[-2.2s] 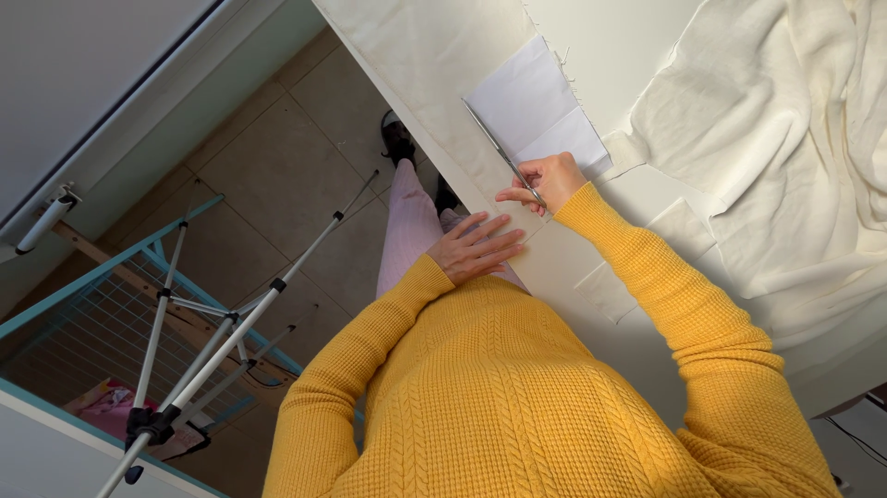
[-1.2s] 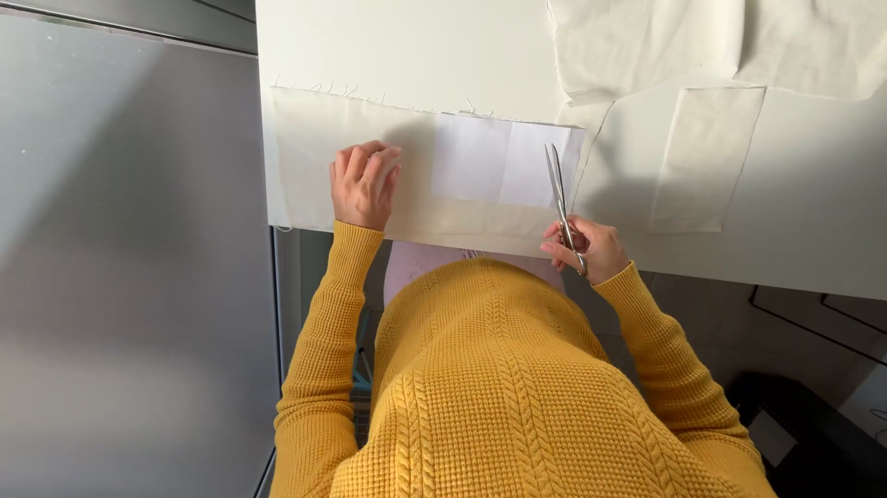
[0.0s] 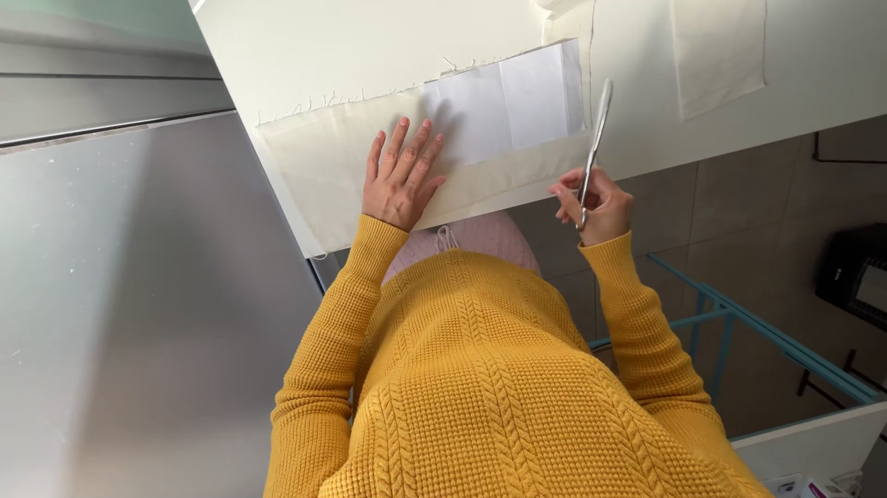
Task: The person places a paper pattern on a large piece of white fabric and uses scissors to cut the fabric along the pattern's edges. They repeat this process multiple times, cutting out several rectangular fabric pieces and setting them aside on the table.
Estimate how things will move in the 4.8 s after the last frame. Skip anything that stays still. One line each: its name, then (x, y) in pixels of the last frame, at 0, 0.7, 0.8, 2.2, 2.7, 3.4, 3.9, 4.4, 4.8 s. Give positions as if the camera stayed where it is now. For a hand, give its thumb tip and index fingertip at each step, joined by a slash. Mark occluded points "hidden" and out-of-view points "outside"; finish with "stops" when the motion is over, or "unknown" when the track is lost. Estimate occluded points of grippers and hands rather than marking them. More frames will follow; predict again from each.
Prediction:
metal scissors: (592, 159) (612, 105) (609, 101) (586, 90) (588, 91) (588, 88) (604, 82) (634, 66) (617, 62)
white paper pattern: (503, 105) (466, 103) (466, 103) (475, 102) (478, 100) (480, 94) (501, 100) stops
left hand: (439, 178)/(437, 137) (516, 138)/(537, 95) (515, 137)/(537, 93) (492, 125)/(517, 94) (515, 225)/(542, 214) (505, 152)/(519, 103) (535, 137)/(551, 87) (532, 160)/(550, 119) (542, 158)/(562, 114)
right hand: (559, 185)/(564, 181) (575, 129)/(585, 130) (573, 124)/(584, 126) (551, 120)/(568, 123) (553, 119)/(570, 124) (551, 119)/(569, 123) (573, 122)/(594, 117) (659, 102)/(664, 79) (652, 93)/(660, 69)

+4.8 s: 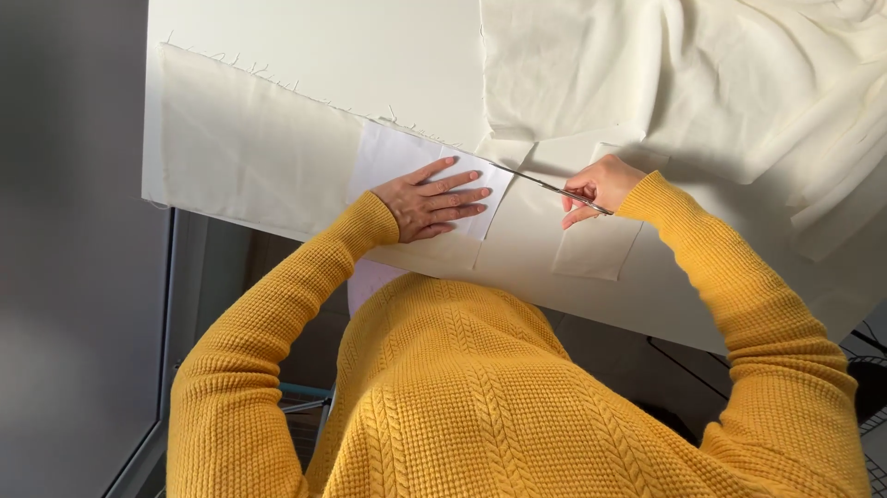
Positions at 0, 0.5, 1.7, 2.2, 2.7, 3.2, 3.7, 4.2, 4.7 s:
metal scissors: (549, 187) (545, 189) (560, 155) (472, 249) (385, 262) (368, 249) (365, 244) (368, 225) (373, 204)
left hand: (455, 237)/(487, 207) (456, 238)/(489, 210) (459, 242)/(491, 212) (422, 278)/(442, 271) (332, 218)/(357, 207) (328, 223)/(350, 211) stops
right hand: (565, 227)/(578, 210) (560, 232)/(580, 217) (552, 195)/(571, 192) (453, 281)/(465, 287) (369, 288)/(372, 298) (341, 275)/(355, 285) (337, 269)/(351, 276) (340, 251)/(353, 260) (345, 231)/(358, 244)

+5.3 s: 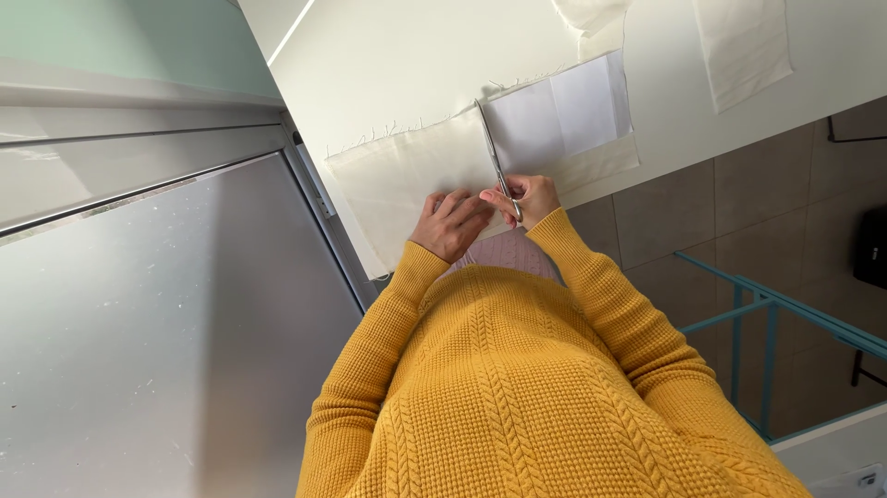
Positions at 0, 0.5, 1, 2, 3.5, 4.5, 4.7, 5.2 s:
metal scissors: (498, 166) (606, 100) (658, 76) (651, 60) stops
white paper pattern: (556, 115) (556, 115) (547, 95) (544, 36) (540, 19) stops
white fabric rectangle: (744, 47) (744, 47) (744, 47) (744, 47) (701, 7) (741, 28) (736, 30) hidden
white fabric rectangle: (626, 97) (626, 97) (626, 97) (626, 97) (690, 8) (740, 24) (737, 25) (794, 14)
left hand: (479, 224)/(488, 210) (487, 189)/(489, 172) (488, 115)/(479, 99) (498, 49)/(504, 13) outside (692, 2)/outside (688, 5)/outside (624, 73)/(629, 55)
right hand: (482, 195)/(497, 204) (568, 137)/(588, 140) (648, 121)/(664, 91) (571, 19)/(585, 27) (729, 60)/(721, 58) (777, 59)/(797, 45) (775, 57)/(799, 43) (725, 40)/outside

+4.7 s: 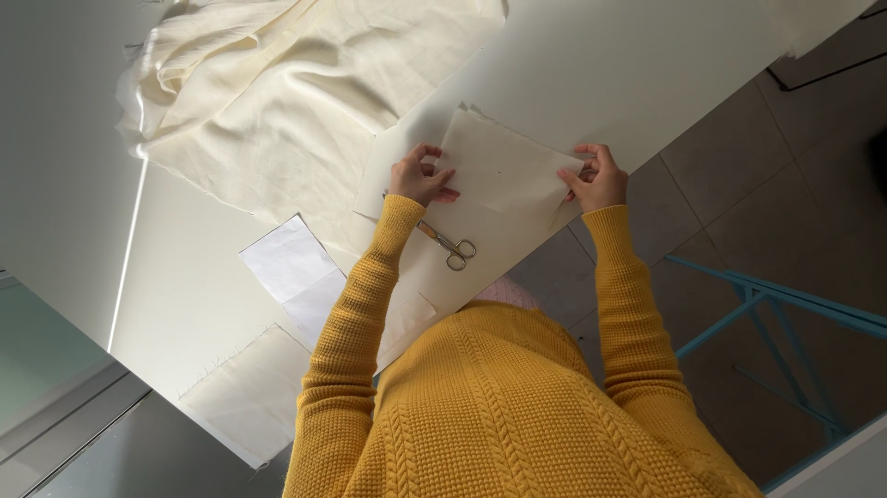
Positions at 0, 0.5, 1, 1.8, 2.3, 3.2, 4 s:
white paper pattern: (294, 274) (294, 274) (292, 294) (256, 337) (253, 372) (265, 353) (272, 349)
white fabric rectangle: (504, 166) (522, 167) (461, 224) stops
frayed white fabric piece: (247, 394) (247, 394) (247, 394) (236, 399) (307, 378) stops
left hand: (452, 169)/(444, 152) (399, 265)/(396, 250) (353, 381)/(354, 363) (257, 394)/(201, 374) (224, 393)/(231, 394) (233, 383)/(235, 387) (238, 379)/(238, 390)
right hand: (559, 171)/(576, 152) (497, 184)/(505, 144) (311, 255)/(253, 211) (309, 297)/(310, 278) (296, 332)/(303, 319) (316, 304)/(326, 297) (321, 301)/(330, 294)

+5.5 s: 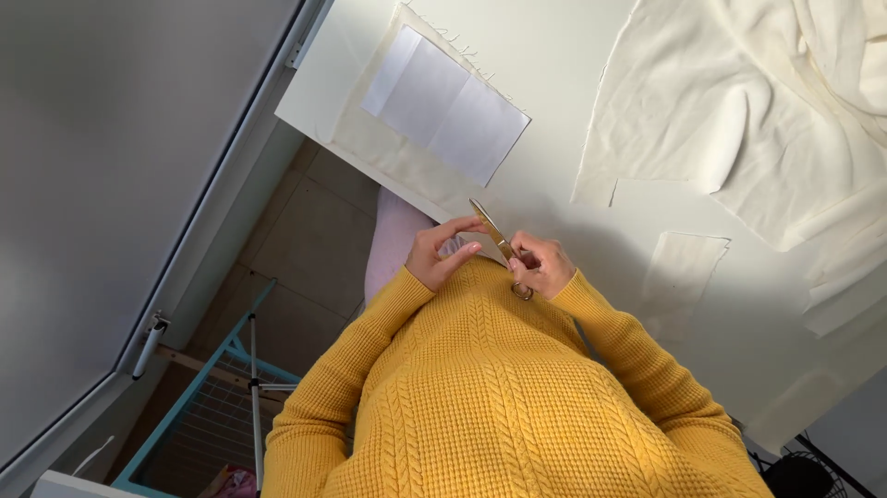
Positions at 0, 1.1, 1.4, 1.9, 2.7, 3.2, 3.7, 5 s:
metal scissors: (502, 246) (505, 218) (497, 210) (482, 196) (460, 177) (442, 168) (422, 160) (378, 133)
left hand: (475, 247)/(482, 224) (483, 261)/(495, 238) (484, 260)/(491, 243) (487, 260)/(492, 245) (489, 259)/(490, 250) (490, 262)/(491, 251) (490, 262)/(493, 255) (495, 268)/(499, 263)
right hand: (512, 263)/(517, 262) (529, 260)/(542, 248) (525, 250)/(543, 242) (516, 239)/(533, 230) (500, 221)/(517, 215) (488, 213)/(506, 206) (472, 204)/(491, 196) (437, 180)/(459, 171)

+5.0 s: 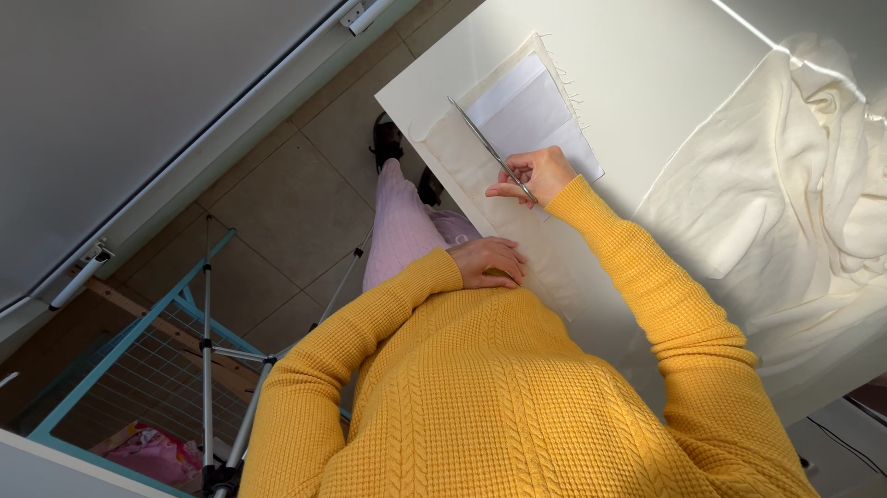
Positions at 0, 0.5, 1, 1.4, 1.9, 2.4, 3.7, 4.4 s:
metal scissors: (496, 155) (580, 182) (559, 282) (589, 283) (588, 269) (526, 241) (608, 160) (606, 151)
white paper pattern: (534, 125) (534, 125) (534, 125) (534, 125) (554, 119) (624, 124) (583, 96) (580, 94)
frayed white fabric piece: (520, 53) (520, 53) (520, 53) (520, 53) (603, 29) (649, 68) (602, 22) (595, 18)
narrow white fabric strip: (516, 225) (500, 221) (494, 199) (581, 266) (601, 267) stops
left hand: (513, 291)/(515, 285) (493, 275)/(511, 257) (422, 167)/(410, 127) (562, 312)/(587, 286) (486, 132)/(525, 123) (547, 146)/(585, 141) (465, 93)/(496, 79) (462, 95)/(495, 77)
right hand: (488, 193)/(510, 189) (551, 216)/(568, 219) (546, 293)/(554, 288) (570, 284)/(572, 284) (565, 265)/(568, 268) (505, 243)/(505, 245) (580, 159)/(585, 163) (574, 145)/(582, 158)

